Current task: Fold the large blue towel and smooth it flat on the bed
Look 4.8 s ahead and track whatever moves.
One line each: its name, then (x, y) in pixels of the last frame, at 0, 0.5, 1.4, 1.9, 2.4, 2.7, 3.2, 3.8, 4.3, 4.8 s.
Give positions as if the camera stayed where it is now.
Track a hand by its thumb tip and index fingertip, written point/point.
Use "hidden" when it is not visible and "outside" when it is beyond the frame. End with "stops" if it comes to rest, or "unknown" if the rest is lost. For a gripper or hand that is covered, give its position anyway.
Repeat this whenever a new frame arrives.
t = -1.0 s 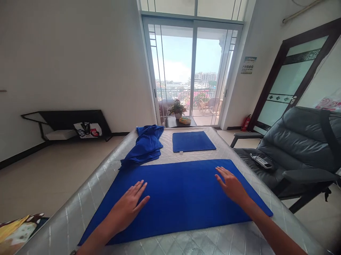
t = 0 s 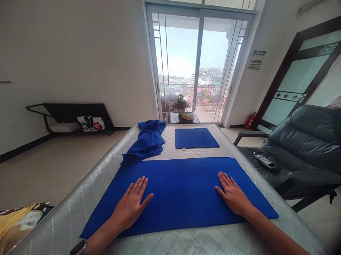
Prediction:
left hand: (151, 198)/(148, 180) (119, 220)/(120, 197) (190, 223)/(190, 196) (122, 229)/(122, 206) (124, 213)/(123, 192) (186, 198)/(182, 177) (189, 202)/(185, 179) (166, 199)/(164, 179) (120, 203)/(117, 186) unknown
right hand: (216, 188)/(218, 174) (239, 193)/(241, 179) (187, 213)/(188, 192) (241, 208)/(244, 191) (240, 197)/(242, 182) (185, 190)/(188, 175) (182, 193)/(185, 178) (205, 189)/(207, 175) (236, 188)/(238, 175) (239, 183)/(241, 174)

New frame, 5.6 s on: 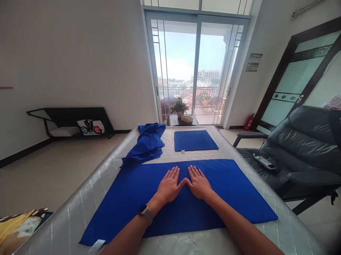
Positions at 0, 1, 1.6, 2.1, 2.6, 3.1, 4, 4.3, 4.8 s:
left hand: (184, 181)/(180, 169) (153, 180)/(151, 168) (171, 173)/(167, 164) (133, 173)/(128, 166) (132, 172)/(127, 167) (144, 171)/(143, 167) (135, 170)/(131, 165) (133, 170)/(130, 165) (176, 175)/(173, 167)
right hand: (186, 178)/(189, 167) (210, 173)/(210, 164) (198, 169)/(199, 161) (227, 166)/(229, 160) (229, 165)/(231, 160) (218, 165)/(217, 159) (225, 166)/(228, 160) (227, 166)/(230, 160) (187, 174)/(186, 165)

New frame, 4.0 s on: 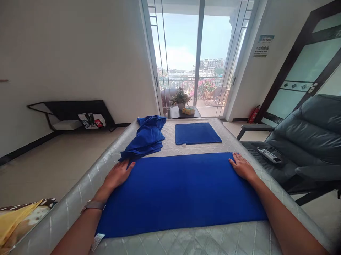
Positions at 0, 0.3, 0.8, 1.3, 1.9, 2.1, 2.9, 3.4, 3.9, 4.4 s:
left hand: (135, 165)/(131, 159) (133, 165)/(130, 160) (177, 171)/(174, 161) (152, 179)/(147, 167) (154, 183)/(150, 169) (190, 190)/(186, 172) (105, 216)/(109, 196) (192, 218)/(192, 191) (116, 226)/(117, 203) (111, 232)/(114, 208)
right hand: (229, 161)/(232, 154) (231, 161)/(234, 154) (188, 170)/(188, 160) (218, 173)/(220, 163) (215, 176)/(215, 164) (185, 187)/(185, 172) (252, 191)/(252, 178) (186, 211)/(186, 190) (249, 209)/(250, 190) (256, 214)/(249, 199)

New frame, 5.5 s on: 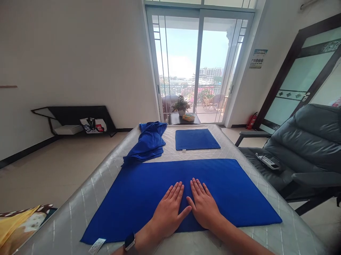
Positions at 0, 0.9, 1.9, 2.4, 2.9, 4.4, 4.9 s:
left hand: (188, 209)/(187, 186) (111, 224)/(116, 207) (171, 189)/(165, 174) (119, 199)/(118, 185) (169, 176)/(166, 165) (131, 169)/(127, 166) (139, 161)/(138, 152)
right hand: (186, 196)/(190, 181) (251, 200)/(250, 190) (200, 182)/(203, 171) (241, 183)/(243, 173) (199, 173)/(199, 164) (231, 166)/(234, 160) (231, 166)/(233, 160)

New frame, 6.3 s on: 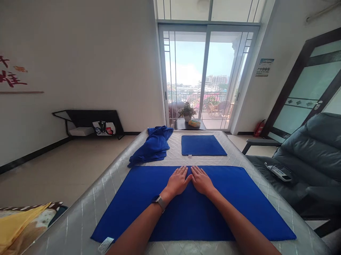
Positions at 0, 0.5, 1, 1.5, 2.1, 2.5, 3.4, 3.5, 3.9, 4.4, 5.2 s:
left hand: (191, 176)/(189, 168) (144, 172)/(141, 165) (141, 173)/(138, 165) (140, 172)/(136, 165) (169, 171)/(168, 166) (184, 177)/(181, 168) (138, 173)/(134, 166) (138, 173)/(134, 167) (143, 170)/(138, 165) (193, 176)/(189, 168) (141, 175)/(137, 168)
right hand: (191, 175)/(190, 167) (234, 175)/(236, 168) (238, 175)/(240, 169) (239, 175)/(241, 169) (212, 173)/(210, 165) (196, 176)/(197, 168) (238, 175)/(241, 169) (237, 175)/(241, 169) (235, 173)/(236, 167) (187, 178)/(188, 169) (237, 175)/(241, 169)

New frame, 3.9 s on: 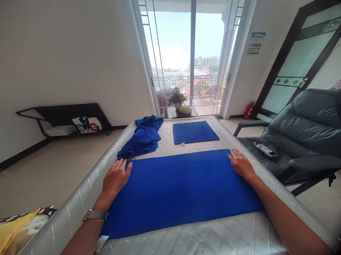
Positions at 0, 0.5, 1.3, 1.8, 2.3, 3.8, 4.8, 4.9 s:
left hand: (133, 165)/(128, 161) (186, 164)/(183, 157) (133, 169)/(127, 163) (130, 169)/(120, 165) (189, 174)/(185, 162) (189, 198)/(187, 177) (126, 210)/(122, 190) (154, 211)/(153, 186)
right hand: (228, 156)/(229, 150) (181, 167)/(182, 158) (230, 157)/(234, 151) (231, 156)/(233, 151) (184, 173)/(184, 163) (187, 187)/(187, 172) (234, 182)/(235, 167) (212, 189)/(212, 172)

